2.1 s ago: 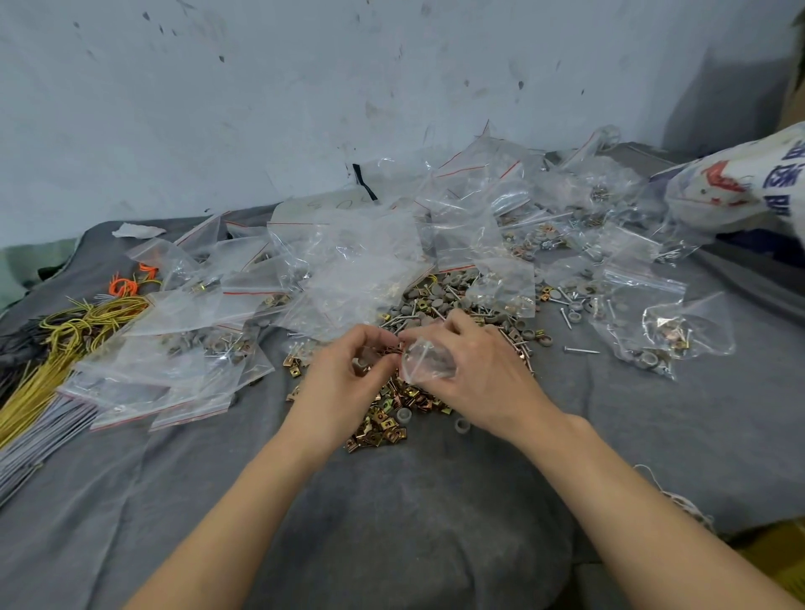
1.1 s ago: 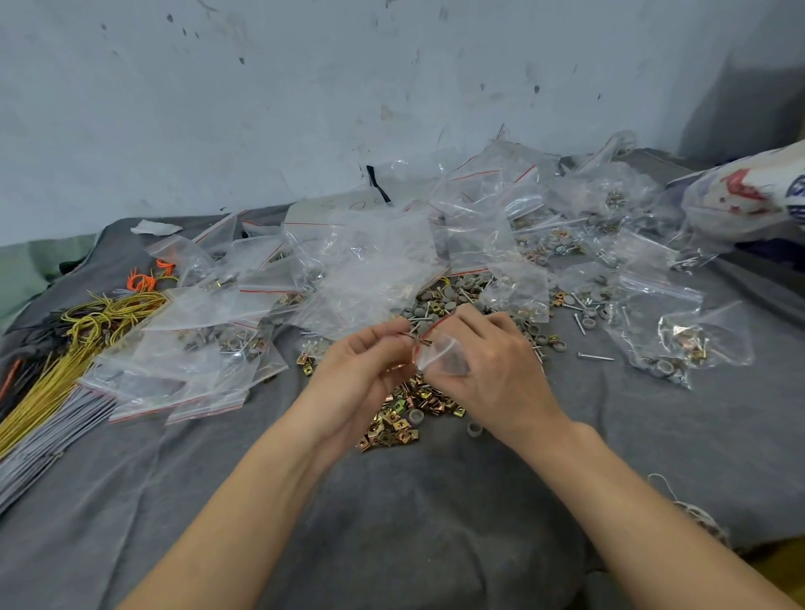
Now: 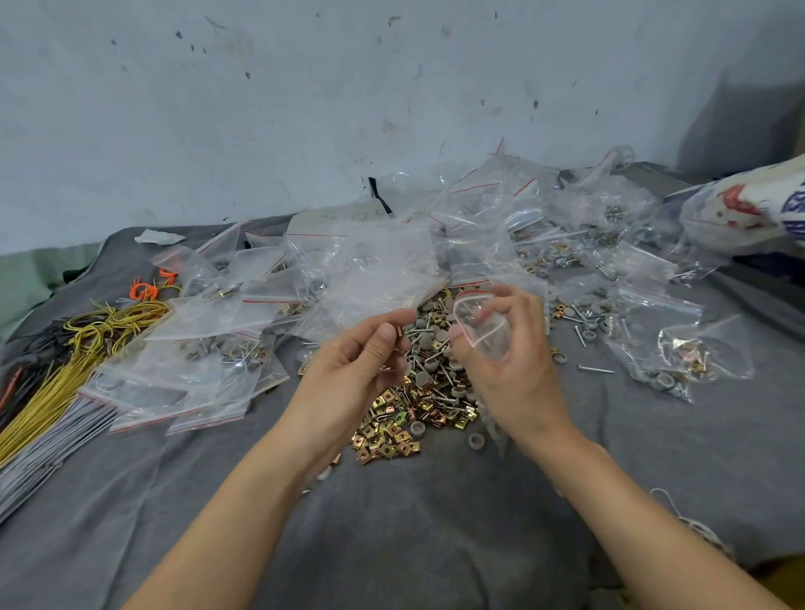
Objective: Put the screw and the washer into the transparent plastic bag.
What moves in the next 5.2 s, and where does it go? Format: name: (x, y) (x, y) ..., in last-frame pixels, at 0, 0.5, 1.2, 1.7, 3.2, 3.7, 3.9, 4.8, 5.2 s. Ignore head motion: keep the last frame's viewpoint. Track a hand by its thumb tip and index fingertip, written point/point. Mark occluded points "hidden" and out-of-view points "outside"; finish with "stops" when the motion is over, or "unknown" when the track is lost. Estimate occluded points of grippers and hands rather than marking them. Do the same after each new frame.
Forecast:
clear zip bag with red seal: (483, 332) (470, 357) (458, 361) (458, 364) (465, 351) (471, 341) (482, 331) (474, 330) (470, 338)
left hand: (393, 332)/(421, 319) (414, 347)/(420, 335) (417, 351)/(424, 321) (397, 354)/(408, 342) (435, 332)/(442, 294) (420, 309)/(427, 286) (393, 405)/(404, 401) (370, 392)/(382, 381) (457, 308)/(464, 276)
right hand: (452, 332)/(474, 318) (471, 350)/(439, 327) (427, 342)/(421, 334) (420, 345)/(416, 341) (432, 373)/(475, 271) (452, 366)/(486, 264) (454, 350)/(500, 263) (444, 356)/(490, 262) (440, 352)/(482, 264)

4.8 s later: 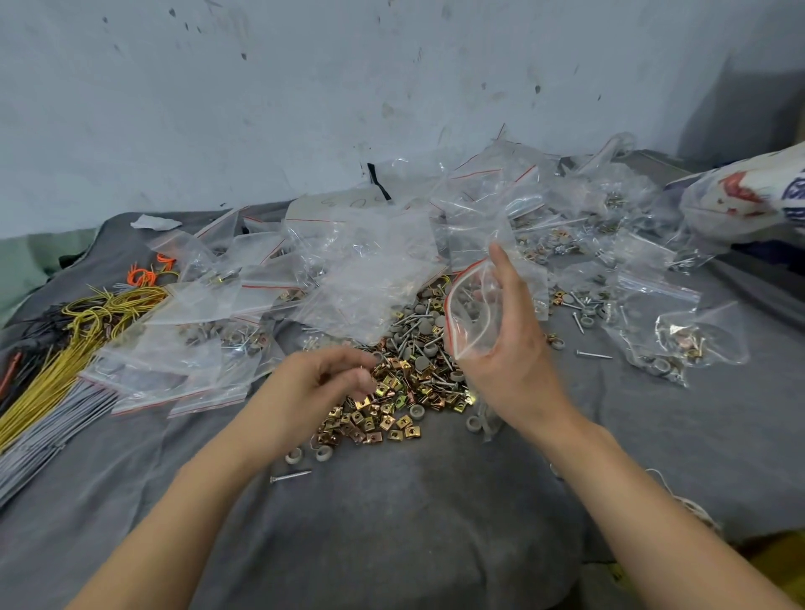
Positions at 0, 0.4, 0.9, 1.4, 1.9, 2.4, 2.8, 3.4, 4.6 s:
left hand: (370, 375)/(382, 364) (458, 291)/(465, 259) (398, 363)/(412, 350) (391, 420)/(387, 409) (402, 303)/(401, 311) (449, 283)/(460, 260) (389, 418)/(399, 411) (408, 420)/(409, 408) (382, 326)/(390, 310)

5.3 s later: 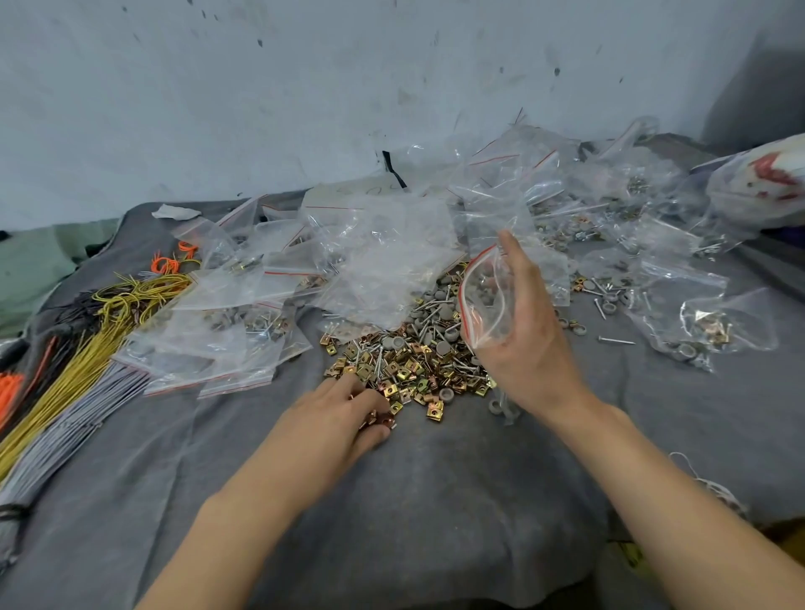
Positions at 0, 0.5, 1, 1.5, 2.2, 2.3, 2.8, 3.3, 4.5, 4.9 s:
clear zip bag with red seal: (487, 299) (487, 301) (486, 301) (484, 303) (498, 303) (501, 303) (485, 338) (441, 311) (435, 332) (434, 338)
left hand: (395, 420)/(396, 399) (389, 399)/(385, 406) (388, 397)/(397, 395) (407, 396)/(407, 390) (492, 260)/(497, 265) (493, 248)/(498, 247) (432, 263)/(447, 256) (394, 280)/(403, 284) (392, 274)/(404, 285) (400, 281)/(409, 295)
right hand: (465, 333)/(498, 232) (467, 330)/(501, 231) (469, 327)/(498, 228) (465, 331)/(498, 234) (469, 310)/(510, 229) (478, 306)/(518, 227) (480, 250)/(445, 249) (458, 245)/(443, 262) (456, 269)/(436, 284) (464, 246)/(471, 221)

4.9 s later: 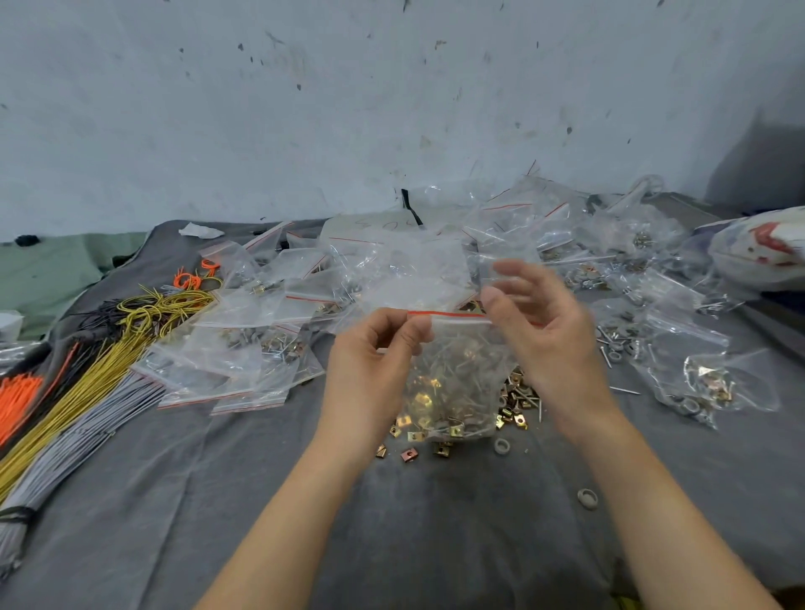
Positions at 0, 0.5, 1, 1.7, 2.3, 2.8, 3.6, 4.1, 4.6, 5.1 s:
clear zip bag with red seal: (450, 375) (452, 384) (447, 391) (451, 391) (436, 380) (429, 375) (484, 367) (509, 361) (469, 355) (386, 263)
left hand: (422, 318)/(429, 332) (435, 319)/(443, 323) (408, 326)/(417, 338) (414, 322)/(418, 331) (381, 316)/(390, 330) (367, 311)/(375, 324) (479, 299)/(474, 310) (482, 330)/(478, 338) (413, 328)/(419, 337) (345, 180)/(356, 198)
right hand: (485, 291)/(491, 269) (444, 319)/(442, 323) (443, 337)/(451, 338) (449, 340)/(454, 341) (472, 337)/(470, 338) (473, 332)/(496, 344) (479, 279)/(480, 301) (542, 265)/(541, 283) (514, 256)/(502, 273) (529, 244)/(532, 224)

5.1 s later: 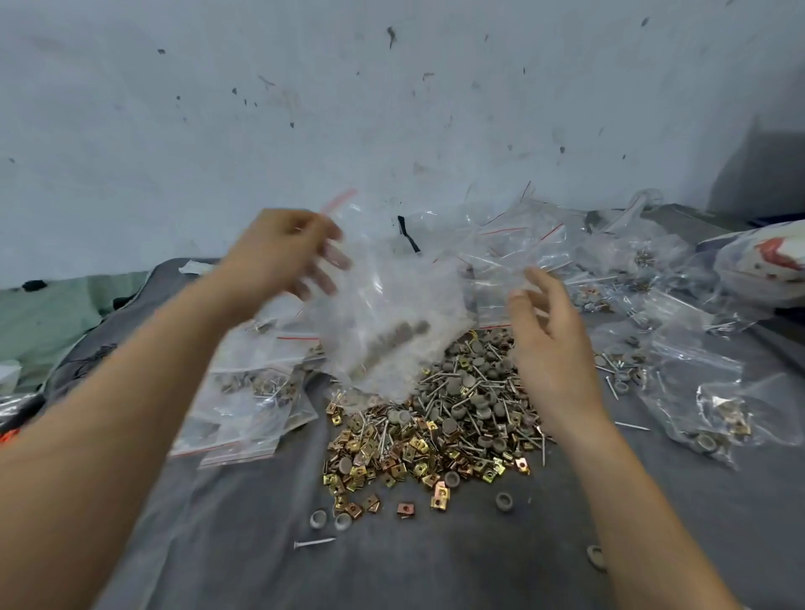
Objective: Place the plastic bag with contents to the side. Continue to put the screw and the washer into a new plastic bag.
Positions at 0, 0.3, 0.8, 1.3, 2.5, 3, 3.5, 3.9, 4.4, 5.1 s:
clear zip bag with red seal: (375, 302) (265, 310) stops
clear zip bag with pale seal: hidden hidden hidden (558, 351) (501, 363) (452, 391) (448, 397) (452, 397) (434, 409) (461, 437)
left hand: (325, 226)/(337, 243) (202, 300)/(214, 303) (344, 376)/(337, 384) (327, 328)/(338, 321) (400, 387)/(408, 408) (429, 409)/(443, 432) (456, 428)/(449, 444) (432, 413)/(435, 410) (461, 427)/(460, 429) (448, 420)/(443, 416)
right hand: (516, 283)/(519, 260) (543, 303)/(550, 277) (534, 315)/(545, 286) (489, 347)/(487, 323) (540, 331)/(521, 329) (441, 448)/(445, 385) (452, 413)/(439, 425) (469, 395)/(458, 403) (423, 438)/(420, 390) (444, 452)/(452, 391)

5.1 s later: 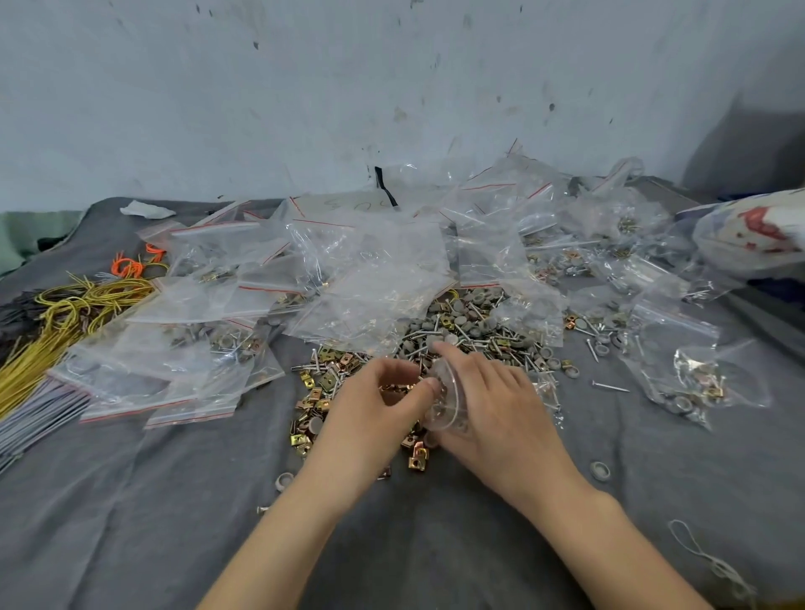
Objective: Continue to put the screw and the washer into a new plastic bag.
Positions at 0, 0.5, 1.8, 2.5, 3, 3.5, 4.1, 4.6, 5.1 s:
clear zip bag with pale seal: (444, 396) (444, 400) (504, 364) (488, 366) (465, 363) (459, 359) (472, 350) (512, 335) (501, 340)
left hand: (432, 378)/(426, 374) (445, 404)/(438, 403) (420, 335)/(425, 330) (413, 361)/(411, 350) (390, 355)/(394, 346) (401, 333)/(414, 324) (411, 314)/(412, 296) (444, 343)/(451, 328) (475, 326)/(486, 306)
right hand: (426, 412)/(435, 348) (428, 427)/(435, 356) (478, 378)/(496, 333) (463, 384)/(481, 317) (438, 382)/(456, 315) (428, 379)/(454, 303) (442, 367)/(472, 296) (485, 346)/(523, 282) (470, 354)/(509, 287)

